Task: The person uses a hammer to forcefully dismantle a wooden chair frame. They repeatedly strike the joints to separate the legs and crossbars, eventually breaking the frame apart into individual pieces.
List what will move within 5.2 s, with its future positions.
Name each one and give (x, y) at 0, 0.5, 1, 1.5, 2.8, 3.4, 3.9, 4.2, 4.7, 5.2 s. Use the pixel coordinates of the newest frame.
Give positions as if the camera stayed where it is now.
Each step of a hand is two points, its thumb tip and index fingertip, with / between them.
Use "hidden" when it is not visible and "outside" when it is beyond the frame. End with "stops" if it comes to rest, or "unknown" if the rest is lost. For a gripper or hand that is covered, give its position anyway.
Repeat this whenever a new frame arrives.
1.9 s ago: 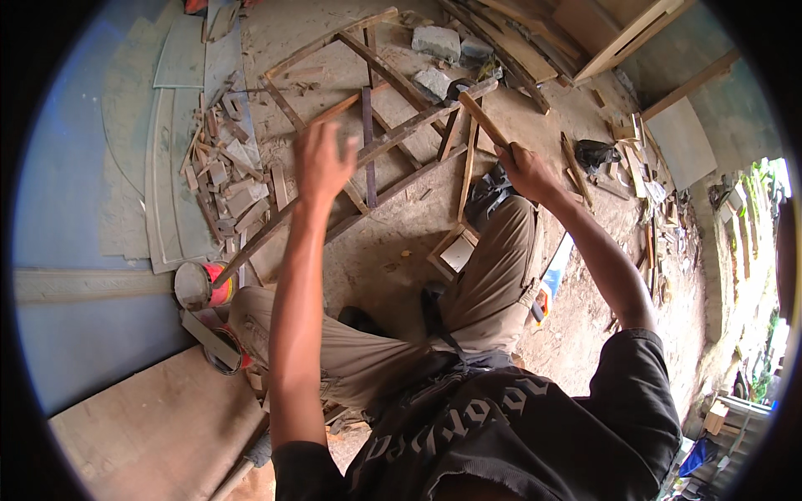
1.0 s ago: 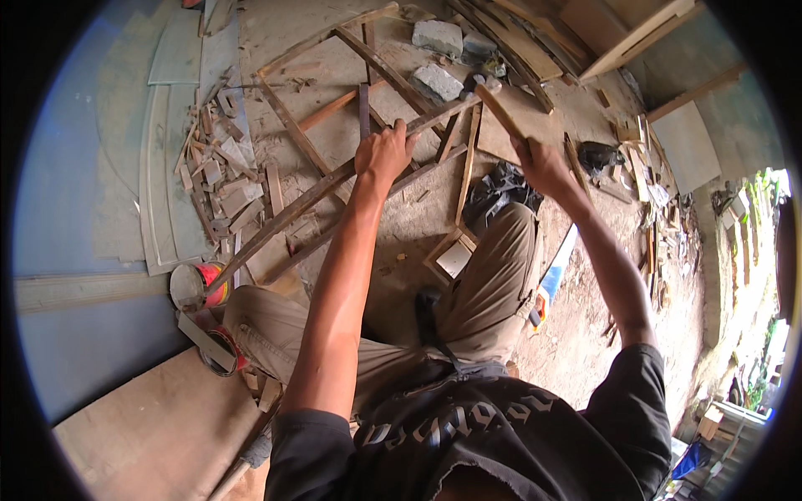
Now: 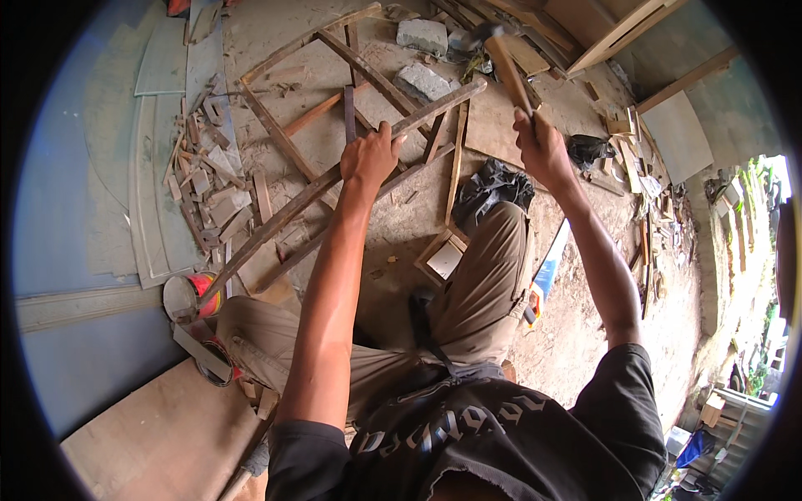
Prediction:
wooden chair frame: (348, 129) (348, 127) (351, 125) (347, 133) (354, 134) (339, 133) (345, 130) (341, 128) (320, 139) (335, 150)
claw hammer with wooden handle: (510, 75) (482, 111) (532, 79) (490, 104) (501, 121) (483, 110) (499, 109) (507, 112) (383, 133) (283, 108)
left hand: (402, 138)/(383, 135) (404, 137)/(385, 134) (413, 139)/(391, 134) (411, 134)/(389, 138) (415, 140)/(387, 138) (410, 146)/(390, 138) (411, 149)/(400, 145) (418, 148)/(403, 135) (322, 252)/(325, 249) (345, 235)/(348, 235)
right hand: (518, 116)/(523, 133) (500, 144)/(510, 154) (518, 133)/(518, 135) (496, 146)/(505, 155) (502, 150)/(511, 162) (501, 139)/(511, 152) (509, 131)/(520, 146) (514, 136)/(523, 152) (404, 166)/(416, 161) (302, 134)/(313, 111)

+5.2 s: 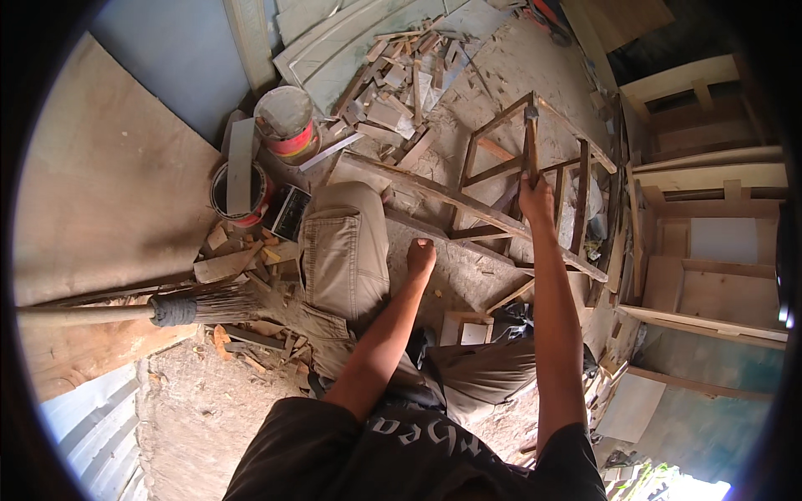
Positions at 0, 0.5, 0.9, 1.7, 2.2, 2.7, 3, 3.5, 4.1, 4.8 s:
wooden chair frame: (516, 203) (524, 192) (531, 199) (549, 200) (535, 226) (534, 202) (533, 177) (528, 168) (541, 202) (535, 205)
claw hammer with wooden handle: (531, 145) (572, 168) (599, 175) (627, 223) (615, 239) (604, 252) (605, 255) (617, 228) (590, 285) (659, 235)
left hand: (427, 240)/(425, 241) (444, 245)/(427, 250) (440, 223)/(426, 221) (467, 100)/(493, 90) (599, 93)/(592, 58) (521, 117)/(492, 107) (510, 126)/(487, 128) (495, 140)/(481, 141) (506, 154)/(496, 155) (513, 147)/(500, 127)
right hand: (522, 173)/(535, 169) (560, 192)/(559, 197) (589, 199)/(586, 205) (612, 239)/(602, 227) (622, 248)/(614, 237) (602, 248)/(590, 238) (597, 259)/(586, 253) (592, 236)/(593, 241) (568, 305)/(565, 307) (641, 248)/(631, 255)

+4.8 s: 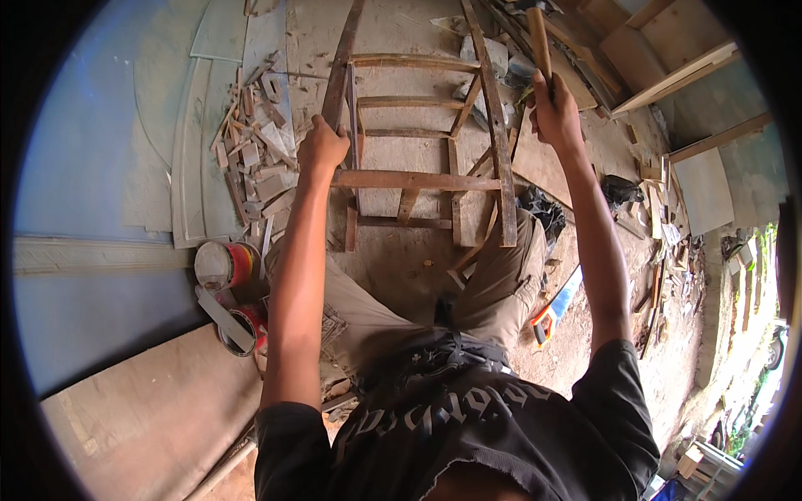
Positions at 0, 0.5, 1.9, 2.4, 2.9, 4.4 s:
claw hammer with wooden handle: (540, 44) (523, 65) (402, 65) (361, 42) outside (526, 57)
right hand: (533, 78)/(536, 92) (534, 102)/(535, 115) (426, 96)/(437, 98) (376, 74)/(387, 73) (360, 30)/(378, 41) (531, 82)/(536, 94)

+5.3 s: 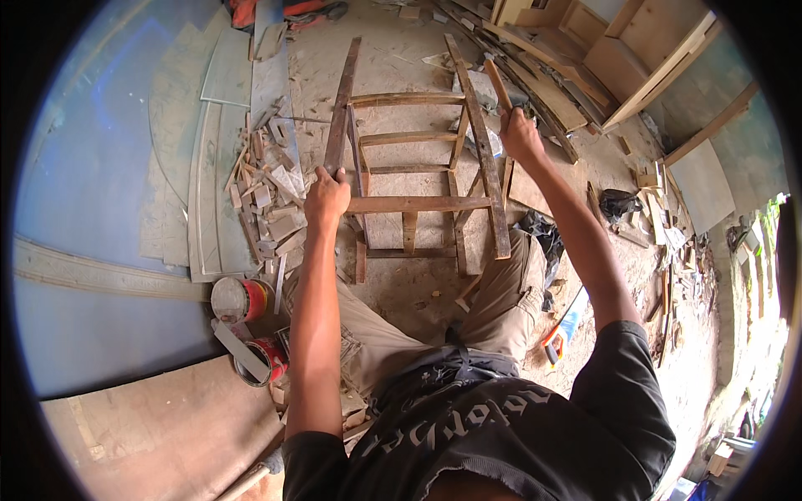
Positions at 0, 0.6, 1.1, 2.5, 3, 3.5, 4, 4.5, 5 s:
wooden chair frame: (411, 165) (410, 166) (419, 163) (411, 170) (413, 171) (415, 174) (410, 180) (410, 196) (420, 198)
claw hammer with wooden handle: (497, 85) (462, 78) (496, 99) (523, 183) (544, 198) (524, 192) (519, 154) (535, 155) (553, 151)
left hand: (340, 170)/(323, 176) (339, 171)/(322, 177) (342, 170)/(325, 177) (342, 172)/(324, 181) (344, 172)/(326, 182) (343, 171)/(324, 179) (339, 186)/(323, 191) (334, 260)/(313, 254) (294, 220)/(322, 226)
right hand: (500, 114)/(511, 125) (470, 106)/(483, 114) (493, 111)/(506, 122) (541, 220)/(548, 226) (553, 244)/(555, 256) (528, 230)/(537, 240) (507, 180)/(514, 188) (527, 178)/(514, 185) (537, 183)/(527, 188)

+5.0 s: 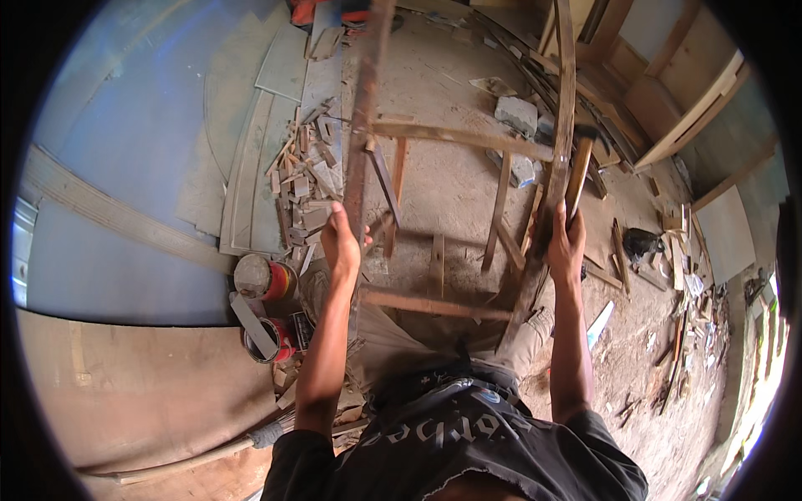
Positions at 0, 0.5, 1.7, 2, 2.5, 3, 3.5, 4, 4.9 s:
wooden chair frame: (451, 200) (416, 172) (428, 183) (431, 179) (430, 178) (433, 178) (431, 194) (444, 193) (441, 194)
claw hammer with wooden handle: (578, 173) (536, 191) (512, 143) (514, 141) (514, 141) (515, 140) (516, 143) (553, 202) (590, 165)
left hand: (333, 202)/(357, 214) (334, 223)/(349, 216) (357, 160)/(365, 184) (358, 158)/(366, 185) (357, 160)/(364, 186) (357, 158)/(366, 184) (350, 158)/(355, 175) (362, 260)/(370, 268) (310, 205)/(342, 197)
right hand: (561, 202)/(552, 206) (530, 196)/(517, 200) (503, 163)/(512, 178) (504, 160)/(512, 176) (503, 161)/(511, 176) (504, 160)/(512, 177) (512, 163)/(513, 181) (550, 217)/(545, 237) (566, 196)/(547, 195)

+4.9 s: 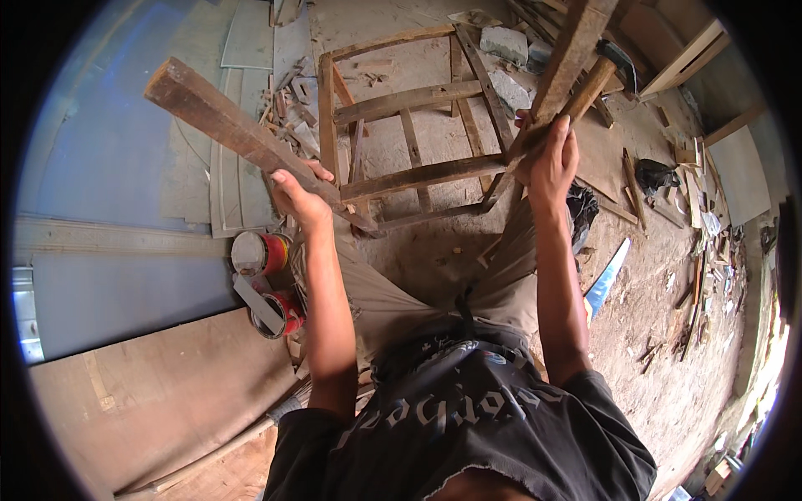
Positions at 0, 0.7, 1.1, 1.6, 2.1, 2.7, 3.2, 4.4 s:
wooden chair frame: (414, 138) (434, 116) (436, 114) (434, 107) (431, 103) (430, 107) (447, 114) (462, 108)
claw hammer with wooden handle: (589, 88) (603, 96) (617, 119) (623, 96) (623, 99) (621, 93) (620, 173) (591, 242)
left hand: (269, 179)/(308, 160) (304, 123)/(344, 128) (307, 139)/(312, 119) (317, 112)/(342, 128) (318, 114)/(341, 128) (318, 113)/(342, 127) (409, 178)/(401, 168) (493, 140)/(461, 143)
right hand: (565, 124)/(542, 124) (584, 105)/(558, 104) (587, 120)/(575, 122) (587, 102)/(578, 104) (588, 102)/(581, 102) (584, 99)/(575, 104) (596, 191)/(595, 197) (578, 230)/(588, 229)

